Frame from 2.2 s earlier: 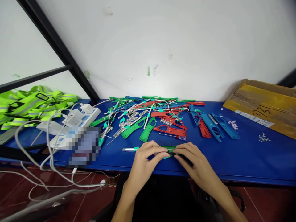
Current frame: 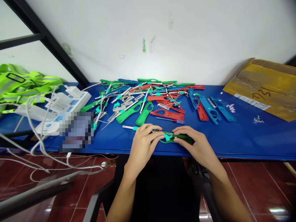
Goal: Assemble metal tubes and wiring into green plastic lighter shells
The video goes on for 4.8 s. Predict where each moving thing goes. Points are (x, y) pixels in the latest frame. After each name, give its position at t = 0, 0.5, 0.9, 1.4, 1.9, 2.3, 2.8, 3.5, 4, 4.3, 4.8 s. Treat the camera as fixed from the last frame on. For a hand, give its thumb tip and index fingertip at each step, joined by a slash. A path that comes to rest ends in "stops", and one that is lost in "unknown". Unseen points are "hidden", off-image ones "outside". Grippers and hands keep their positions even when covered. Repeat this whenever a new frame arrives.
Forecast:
metal tube with wiring and teal trigger: (136, 128) (135, 132) stops
right hand: (174, 138)/(173, 137) (174, 139)/(174, 140) (175, 138)/(174, 139) (176, 138)/(174, 138) (175, 140)/(173, 139) (176, 138)/(173, 139) (177, 139)/(173, 139) (178, 140)/(173, 139) (177, 142)/(171, 139) (182, 142)/(170, 136) (181, 143)/(172, 138)

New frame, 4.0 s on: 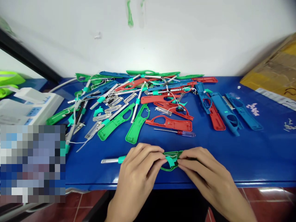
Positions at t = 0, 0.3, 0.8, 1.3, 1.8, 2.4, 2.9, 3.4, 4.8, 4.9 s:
green lighter shell bottom half: (178, 159) (178, 157) (179, 156) (177, 157) (179, 156) (181, 157) (187, 165) (192, 182) (176, 158) (176, 157)
left hand: (163, 158)/(166, 160) (164, 155)/(167, 158) (164, 154)/(167, 158) (166, 154)/(167, 157) (165, 155)/(167, 158) (166, 153)/(166, 157) (167, 155)/(170, 159) (169, 154)/(167, 157) (163, 168)/(168, 158) (162, 167)/(168, 158)
right hand: (184, 168)/(176, 165) (193, 170)/(175, 162) (191, 169)/(178, 163) (190, 167)/(176, 159) (189, 168)/(179, 160) (188, 164)/(181, 161) (190, 162)/(180, 163) (188, 164)/(181, 165) (189, 171)/(173, 160) (188, 171)/(176, 159)

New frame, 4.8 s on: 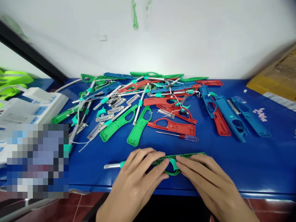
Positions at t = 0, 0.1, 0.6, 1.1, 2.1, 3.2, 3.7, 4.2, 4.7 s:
green lighter shell bottom half: (179, 163) (179, 163) (178, 164) (183, 167) (174, 197) stops
metal tube with wiring and teal trigger: (123, 165) (123, 165) (117, 165) (125, 163) (115, 164) stops
clear plastic gas tank: (166, 113) (166, 113) (166, 113) (166, 113) (161, 139) (149, 151) (153, 162) (158, 179) (160, 178)
left hand: (164, 173)/(170, 163) (164, 172)/(170, 162) (165, 172)/(162, 159) (172, 185)/(173, 164) (153, 170)/(157, 150) (151, 168)/(157, 163) (156, 176)/(161, 167) (165, 190)/(162, 186) (165, 189)/(162, 184)
right hand: (192, 177)/(175, 165) (190, 177)/(178, 164) (186, 176)/(177, 161) (193, 174)/(185, 163) (162, 146)/(163, 138) (272, 119)/(275, 129) (205, 164)/(199, 159) (169, 205)/(168, 202) (166, 199)/(168, 199)

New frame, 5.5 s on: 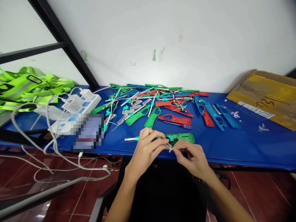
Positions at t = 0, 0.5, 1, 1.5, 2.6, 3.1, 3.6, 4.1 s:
clear plastic gas tank: (168, 146) (168, 146) (168, 144) (194, 130) (184, 136) stops
small white plastic lever: (171, 149) (170, 149) (175, 144) (189, 129) (179, 135) stops
left hand: (167, 145)/(169, 142) (167, 144)/(170, 143) (173, 144)/(171, 142) (177, 136)/(176, 132) (174, 143)/(173, 136) (174, 142)/(173, 135) stops
right hand: (174, 150)/(174, 153) (173, 151)/(172, 153) (171, 148)/(169, 141) (191, 135)/(190, 128) (186, 140)/(180, 133) stops

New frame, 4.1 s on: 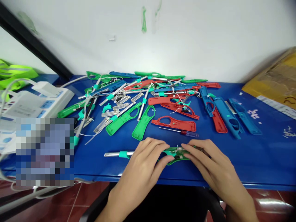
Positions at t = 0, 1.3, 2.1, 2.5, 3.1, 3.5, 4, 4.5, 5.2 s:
metal tube with wiring and teal trigger: (123, 154) (123, 154) (124, 153) (124, 153) (123, 153) (122, 152) (123, 150) (124, 148) (125, 148)
left hand: (173, 160)/(172, 150) (174, 148)/(178, 149) (175, 148)/(180, 151) (175, 147)/(178, 149) (174, 149)/(178, 153) (172, 167)/(172, 150) (169, 162)/(171, 149) stops
right hand: (189, 154)/(181, 145) (192, 156)/(180, 146) (190, 155)/(180, 148) (191, 152)/(181, 146) (190, 156)/(180, 149) (191, 156)/(179, 147) (190, 158)/(180, 149) (186, 163)/(183, 156) (193, 160)/(180, 151)

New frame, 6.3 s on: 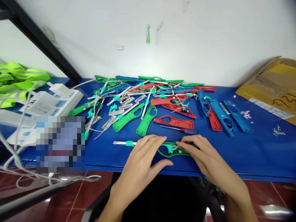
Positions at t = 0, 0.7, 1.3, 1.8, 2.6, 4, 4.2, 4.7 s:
metal tube with wiring and teal trigger: (130, 144) (131, 142) (132, 141) (147, 141) (147, 141) (132, 140) (133, 138) (129, 143)
green lighter shell cover half: (147, 121) (147, 121) (147, 121) (148, 121) (182, 161) (178, 148) (178, 148) (175, 149)
left hand: (171, 160)/(168, 139) (167, 160)/(172, 147) (171, 163)/(177, 149) (150, 127)/(144, 118) (185, 179)/(190, 167) (157, 142)/(158, 143) (157, 141)/(158, 141) (153, 146)/(154, 144)
right hand: (189, 151)/(174, 143) (186, 159)/(172, 154) (187, 157)/(171, 153) (186, 158)/(171, 153) (182, 172)/(177, 150) (182, 153)/(176, 145) (183, 153)/(175, 144) (181, 155)/(177, 142)

